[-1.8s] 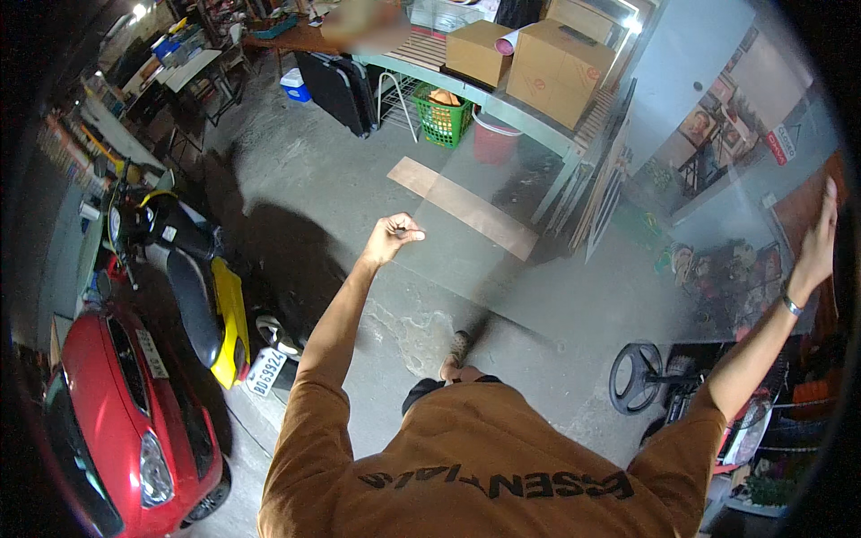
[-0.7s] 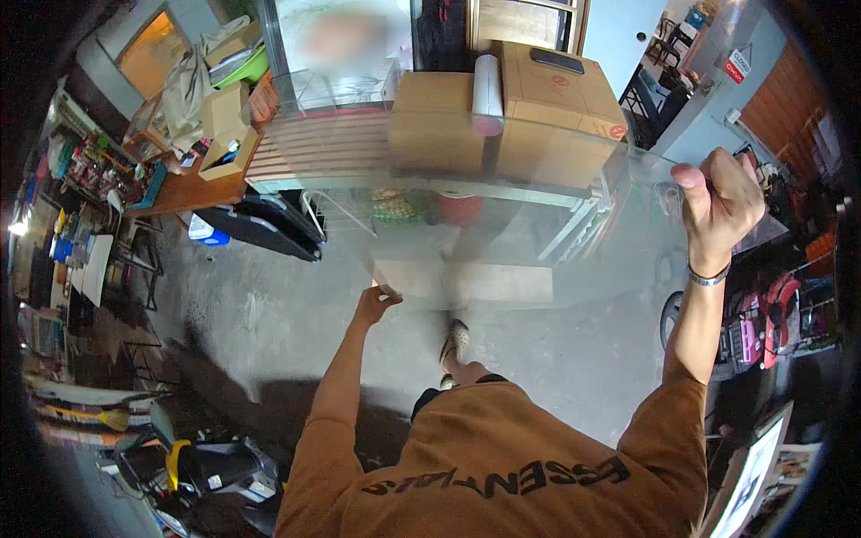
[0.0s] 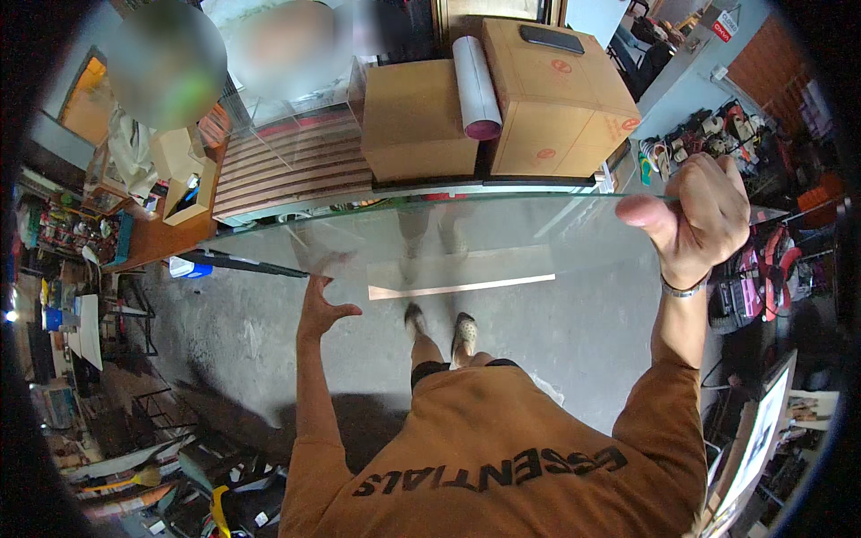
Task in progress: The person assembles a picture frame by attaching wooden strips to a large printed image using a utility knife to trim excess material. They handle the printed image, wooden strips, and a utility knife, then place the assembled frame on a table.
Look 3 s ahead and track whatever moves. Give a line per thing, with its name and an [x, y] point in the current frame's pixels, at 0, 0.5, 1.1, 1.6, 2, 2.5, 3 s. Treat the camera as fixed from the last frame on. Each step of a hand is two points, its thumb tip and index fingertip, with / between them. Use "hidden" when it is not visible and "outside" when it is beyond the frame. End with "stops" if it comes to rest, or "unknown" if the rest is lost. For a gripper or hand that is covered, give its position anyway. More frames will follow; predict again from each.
clear glass pane: [471, 239] [447, 242] [447, 231] [445, 222] [442, 216] [439, 215] [428, 217]
left hand: [364, 308]/[340, 266] [371, 269]/[366, 261] [378, 256]/[374, 254] [383, 247]/[379, 244] stops
right hand: [596, 215]/[676, 206] [496, 207]/[560, 198] [478, 205]/[517, 195] [471, 197]/[503, 189] [464, 192]/[495, 186] [458, 192]/[486, 183] [457, 180]/[483, 171]

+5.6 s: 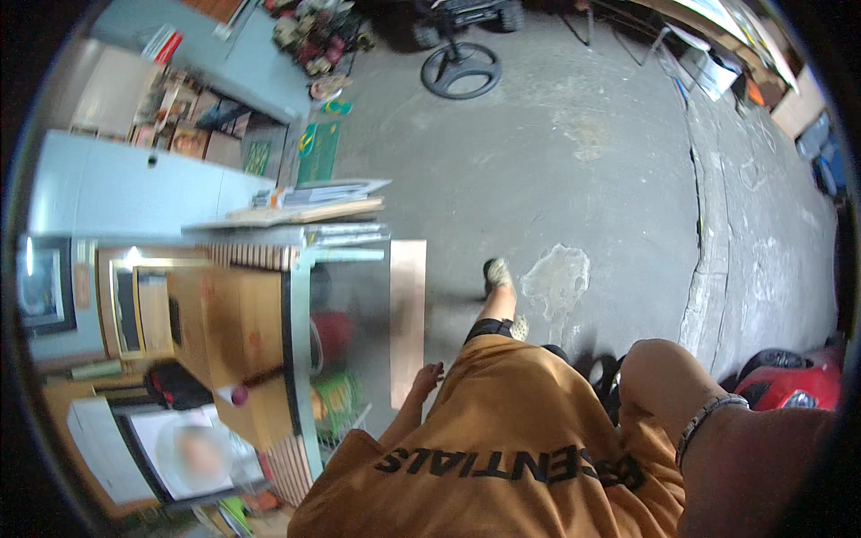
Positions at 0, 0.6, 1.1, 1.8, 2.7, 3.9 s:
large matted photo print: [733, 27] [733, 27] [733, 27] [733, 27] [733, 27] outside
left hand: [441, 360]/[442, 367] [506, 156]/[503, 168] [595, 68]/[589, 78] [612, 32]/[608, 40] outside/[570, 4] outside

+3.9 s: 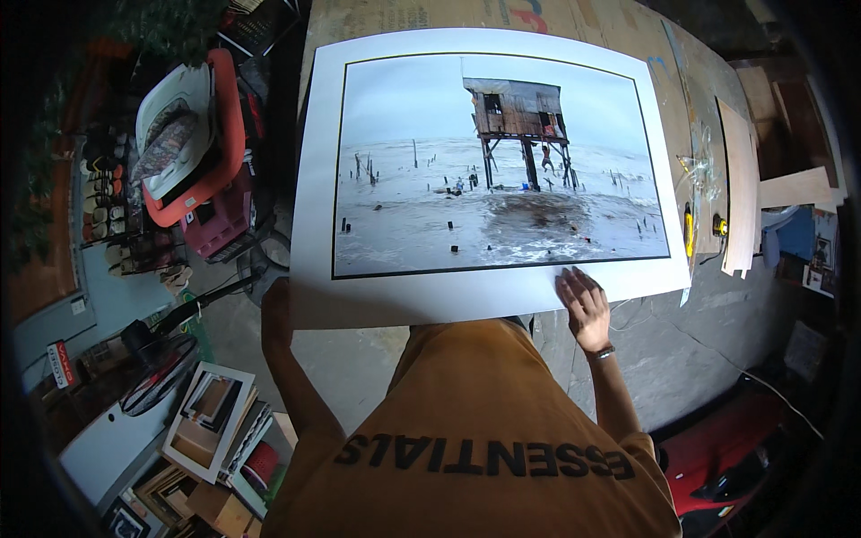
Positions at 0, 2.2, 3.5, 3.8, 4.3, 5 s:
large matted photo print: [495, 168] [457, 65] [465, 173] [465, 171] [465, 173] [412, 169]
left hand: [288, 282]/[297, 286] [451, 263]/[459, 268] [471, 295]/[470, 303] [460, 295]/[470, 305] [475, 296]/[476, 299] [340, 406]/[347, 398]

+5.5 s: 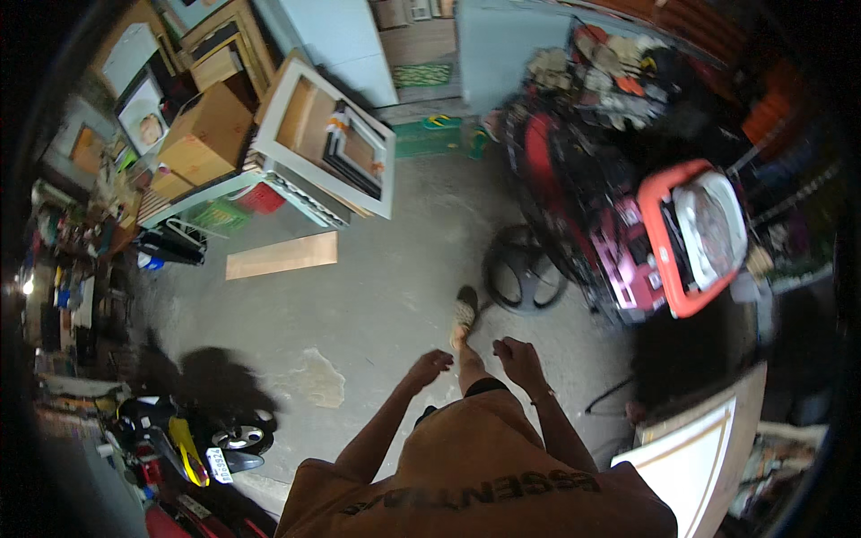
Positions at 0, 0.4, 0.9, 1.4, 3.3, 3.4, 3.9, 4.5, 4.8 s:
pale blue door: [339, 47] [339, 47] [339, 47] [339, 47] outside outside outside [438, 32] hidden
left hand: [447, 355]/[451, 357] [369, 291]/[378, 297] [371, 151]/[377, 158] [365, 14]/[360, 21] outside outside outside [439, 94]/[439, 97] [452, 164]/[456, 171]
right hand: [491, 343]/[497, 348] [382, 74]/[383, 84] [479, 14]/[483, 19] outside outside outside [455, 40]/[467, 38] [387, 179]/[378, 185] [411, 206]/[403, 210]

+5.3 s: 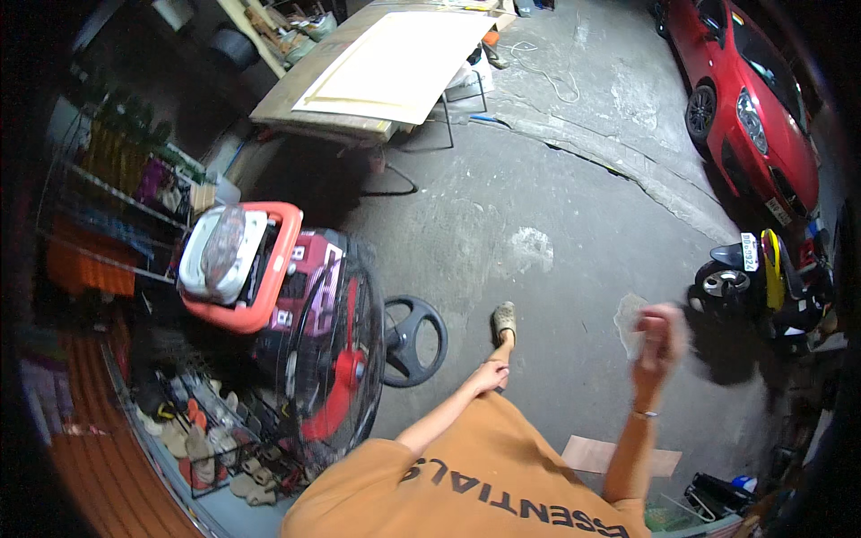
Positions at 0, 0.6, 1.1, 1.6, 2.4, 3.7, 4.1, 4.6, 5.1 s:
yellow utility knife: hidden [475, 9] [475, 9] [475, 9] [475, 9] [435, 7] [422, 10] [405, 21] [404, 23]
left hand: [507, 369]/[507, 364] [513, 224]/[513, 227] [476, 164]/[477, 170] [475, 54]/[470, 51] [476, 37]/[472, 34] [406, 27]/[394, 26] [409, 23]/[395, 21] [402, 28]/[390, 23] [403, 30]/[391, 24]
right hand: [657, 323]/[651, 319] [683, 44]/[671, 44] outside outside [511, 34]/[513, 36] [438, 6]/[439, 10] [422, 10]/[421, 13] [404, 20]/[400, 20] [405, 21]/[399, 22]

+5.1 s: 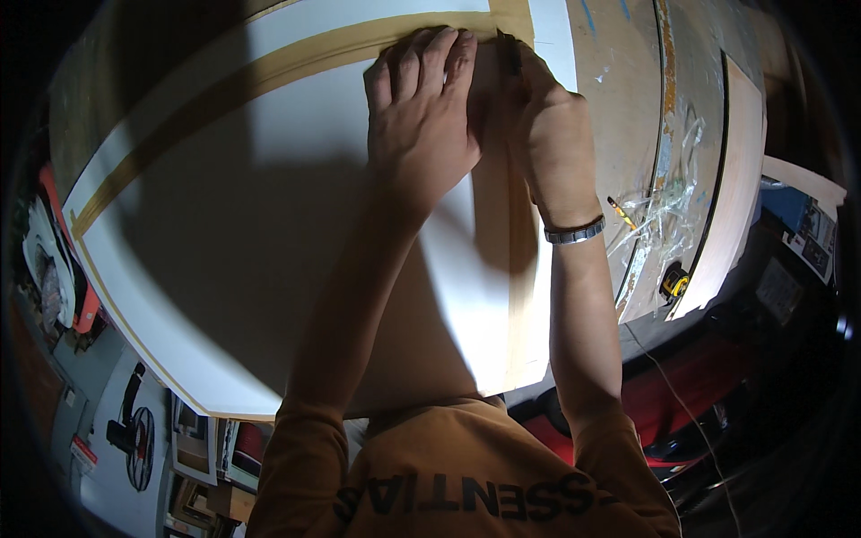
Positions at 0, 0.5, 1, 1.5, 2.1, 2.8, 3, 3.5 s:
yellow utility knife: [515, 81] [517, 92] [520, 113] [521, 147] [528, 204] [526, 259] [525, 277] [521, 314]
left hand: [454, 108]/[467, 39] [457, 104]/[475, 36] [481, 83]/[463, 28] [479, 83]/[463, 28] [484, 90]/[475, 30] [493, 102]/[507, 62] [486, 94]/[500, 63] [482, 87]/[495, 68]
right hand: [525, 90]/[518, 53] [532, 106]/[519, 65] [525, 124]/[523, 95] [524, 160]/[527, 128] [525, 209]/[533, 174] [524, 263]/[533, 233] [524, 281]/[533, 251] [518, 322]/[530, 292]

